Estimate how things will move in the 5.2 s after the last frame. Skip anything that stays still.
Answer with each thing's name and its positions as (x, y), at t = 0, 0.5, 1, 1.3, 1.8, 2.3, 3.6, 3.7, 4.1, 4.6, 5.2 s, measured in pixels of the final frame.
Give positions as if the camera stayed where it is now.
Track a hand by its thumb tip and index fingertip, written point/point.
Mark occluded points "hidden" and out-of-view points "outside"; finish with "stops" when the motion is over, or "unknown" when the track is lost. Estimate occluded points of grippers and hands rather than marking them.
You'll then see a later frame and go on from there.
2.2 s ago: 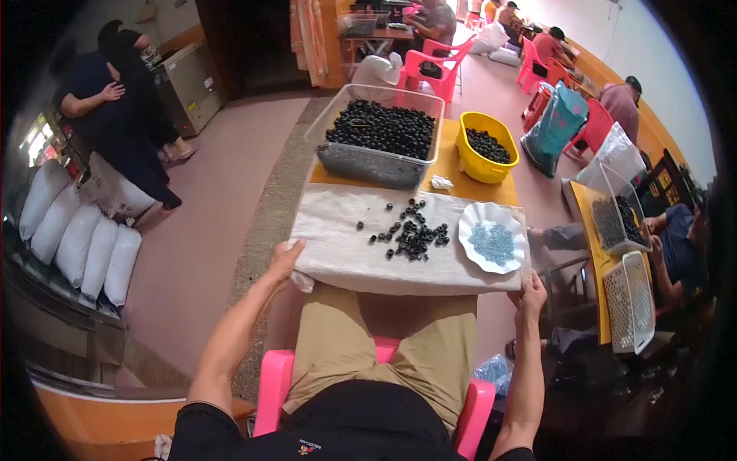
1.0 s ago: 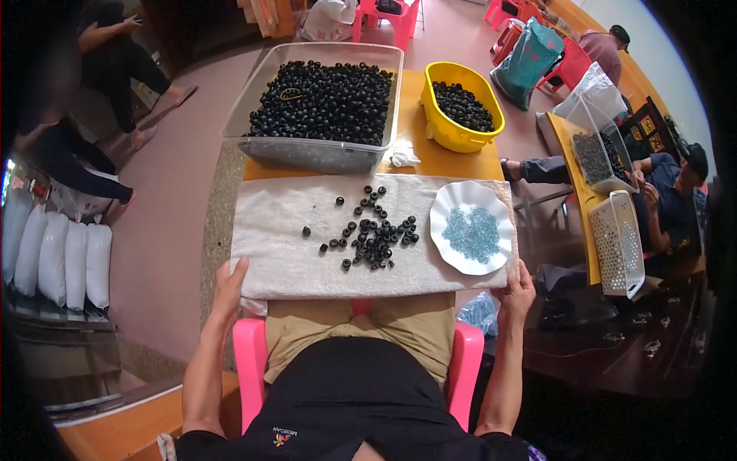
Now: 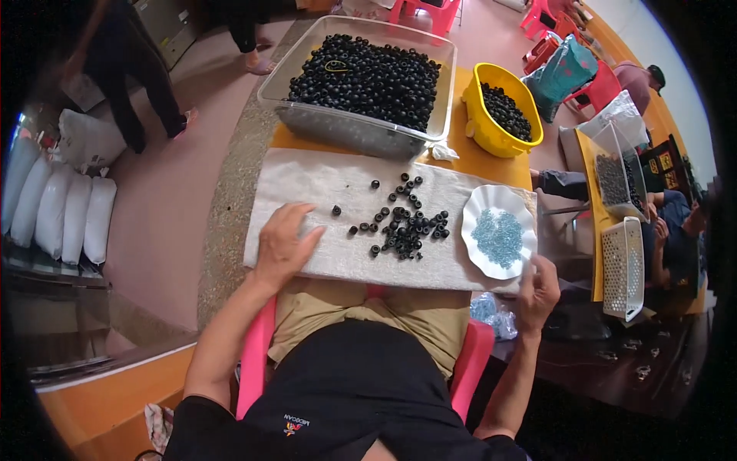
left hand: (315, 231)/(308, 205) (352, 222)/(351, 201) (367, 251)/(364, 229) (371, 260)/(371, 241) (372, 260)/(372, 246) (373, 256)/(370, 243) (378, 263)/(377, 255) stops
right hand: (530, 266)/(535, 256) (419, 238)/(414, 230) (413, 225)/(408, 222) (402, 234)/(398, 230) (414, 262)/(410, 254) (387, 262)/(381, 241) (428, 250)/(429, 239) (428, 251)/(429, 239) (481, 247)/(481, 241) (499, 218)/(496, 212) (501, 220)/(496, 216)

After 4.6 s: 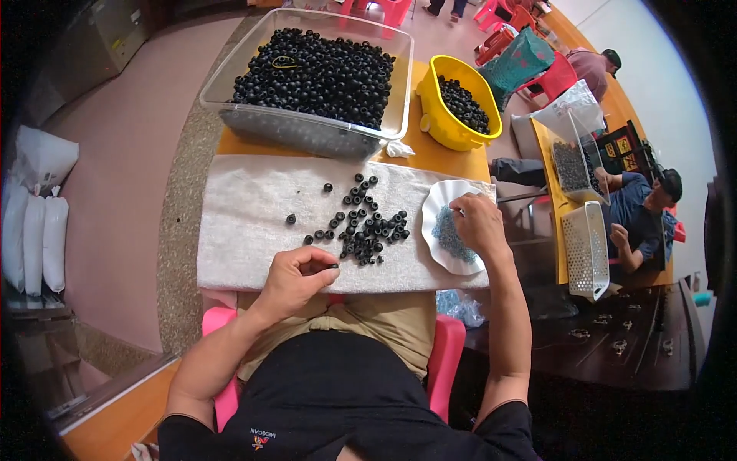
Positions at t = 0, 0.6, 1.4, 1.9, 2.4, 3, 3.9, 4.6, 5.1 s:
black round bead: (334, 266) (332, 266) (331, 262) (331, 259) (329, 263) (371, 285) (366, 287) (348, 267) (353, 272)
left hand: (336, 274)/(336, 264) (335, 272)/(334, 265) (332, 269)/(332, 261) (332, 267)/(331, 258) (330, 269)/(330, 261) (365, 290)/(367, 281) (360, 290)/(363, 286) (343, 272)/(343, 262) (348, 277)/(349, 268)
right hand: (460, 212)/(456, 207) (462, 214)/(457, 210) (462, 222)/(458, 211) (472, 223)/(467, 215) (476, 214)/(473, 206) (392, 287)/(393, 283) (369, 298)/(368, 287) (399, 267)/(399, 257) (387, 264)/(387, 256)

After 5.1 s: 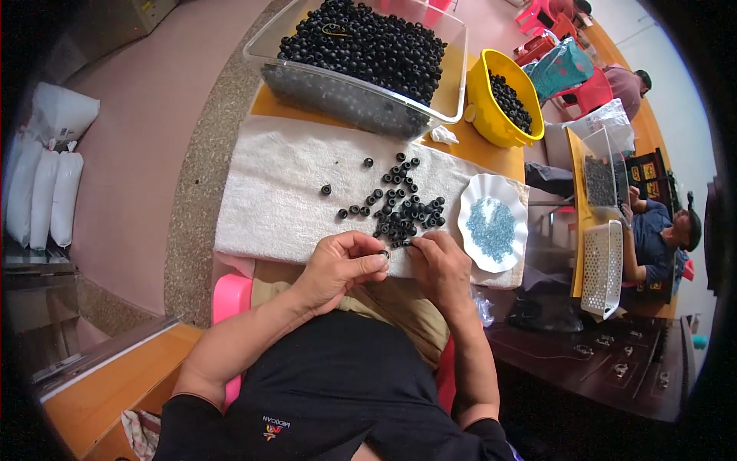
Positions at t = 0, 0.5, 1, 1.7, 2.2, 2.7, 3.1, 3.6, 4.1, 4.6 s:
black round bead: (385, 254) (386, 256) (386, 260) (391, 264) (393, 268) stops
small black plug: (409, 244) hidden hidden (405, 265) (397, 269) stops
left hand: (379, 259)/(380, 249) (381, 262)/(382, 252) (383, 265)/(384, 256) (387, 267)/(390, 258) (389, 273)/(392, 263) (388, 275)/(390, 265) (390, 275)/(391, 265) stops
right hand: (416, 250)/(418, 241) (422, 258)/(417, 250) (423, 254)/(421, 247) (412, 267)/(405, 262) (400, 272)/(400, 270) (400, 270)/(398, 267) (399, 267)/(398, 264) (401, 270)/(399, 264) (403, 273)/(404, 266) (399, 284)/(407, 262)

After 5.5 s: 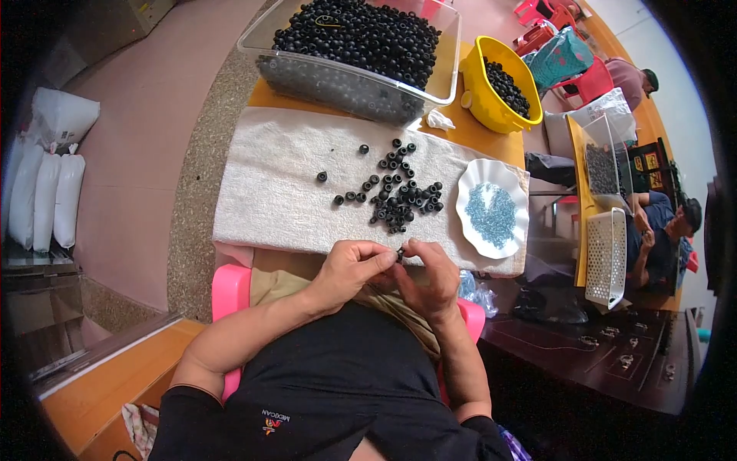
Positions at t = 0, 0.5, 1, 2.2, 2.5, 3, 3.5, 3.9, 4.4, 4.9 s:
left hand: (392, 256)/(399, 260) (389, 259)/(393, 266) (390, 264)/(392, 271) (393, 267)/(394, 269) (393, 272)/(394, 275) (393, 272)/(394, 272) (388, 258)/(392, 263) stops
right hand: (401, 264)/(412, 241) (397, 267)/(403, 241) (395, 275)/(393, 253) (405, 268)/(399, 262) (405, 276)/(400, 269) (403, 270)/(397, 268) (394, 270)/(400, 258) (393, 268)/(398, 257) (393, 269)/(397, 252) (396, 265)/(398, 245)

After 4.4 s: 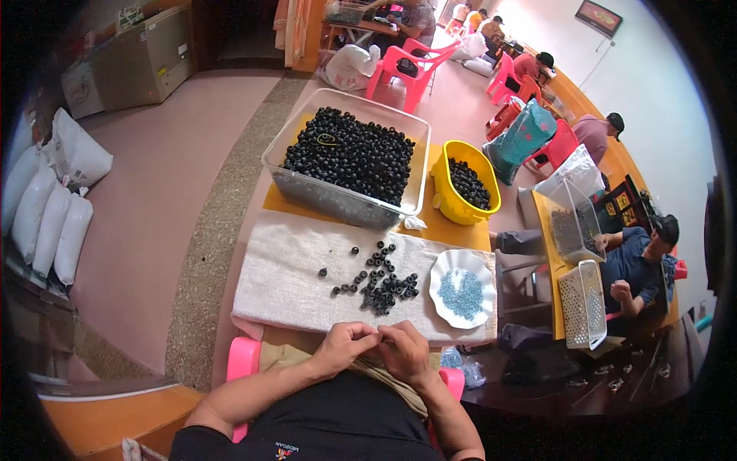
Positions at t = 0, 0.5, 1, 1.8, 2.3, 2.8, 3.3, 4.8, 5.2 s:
black round bead: hidden hidden hidden hidden hidden hidden (391, 286) (375, 333) (373, 334)
left hand: (377, 336)/(381, 338) (376, 337)/(379, 339) (372, 341)/(375, 340) (371, 341)/(373, 338) (373, 337)/(372, 334) (374, 335)/(374, 332) (370, 328)/(371, 321) (368, 333)/(371, 329) (368, 334)/(371, 330)
right hand: (381, 342)/(383, 328) (383, 339)/(384, 322) (453, 272)/(457, 260) (485, 201)/(487, 199) (428, 267)/(428, 259) (400, 257)/(397, 248) (396, 294)/(396, 280) (469, 273)/(468, 267) (468, 273)/(466, 268)

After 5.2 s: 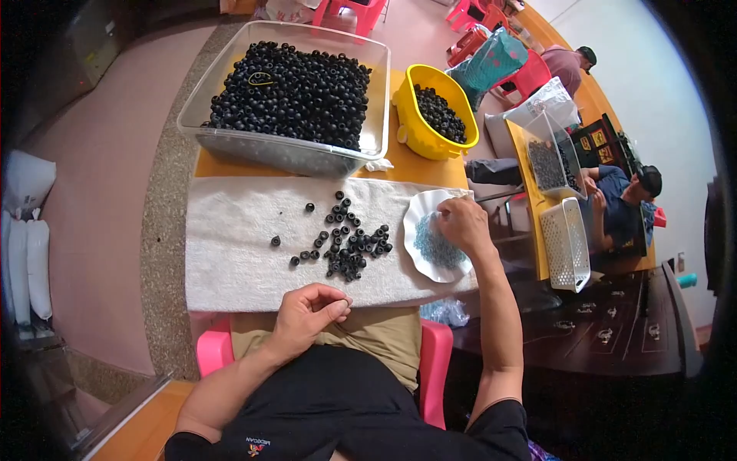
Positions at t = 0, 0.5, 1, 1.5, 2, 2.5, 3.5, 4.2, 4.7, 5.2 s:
black round bead: (348, 304) (350, 303) (351, 304) (357, 307) (360, 313) (344, 292) (340, 285) (324, 269) (313, 258) (299, 252)
left hand: (342, 305)/(345, 299) (343, 305)/(346, 299) (346, 304)/(349, 300) (350, 309)/(353, 301) (355, 318)/(354, 310) (342, 298)/(338, 290) (336, 291)/(342, 283) unknown
right hand: (447, 216)/(444, 210) (452, 218)/(449, 213) (453, 224)/(456, 220) (370, 304)/(366, 298) (365, 314)/(359, 313) (352, 313)/(343, 290) (308, 297)/(309, 293) (306, 289)/(306, 282) (324, 325)/(324, 316) (352, 271)/(352, 261)

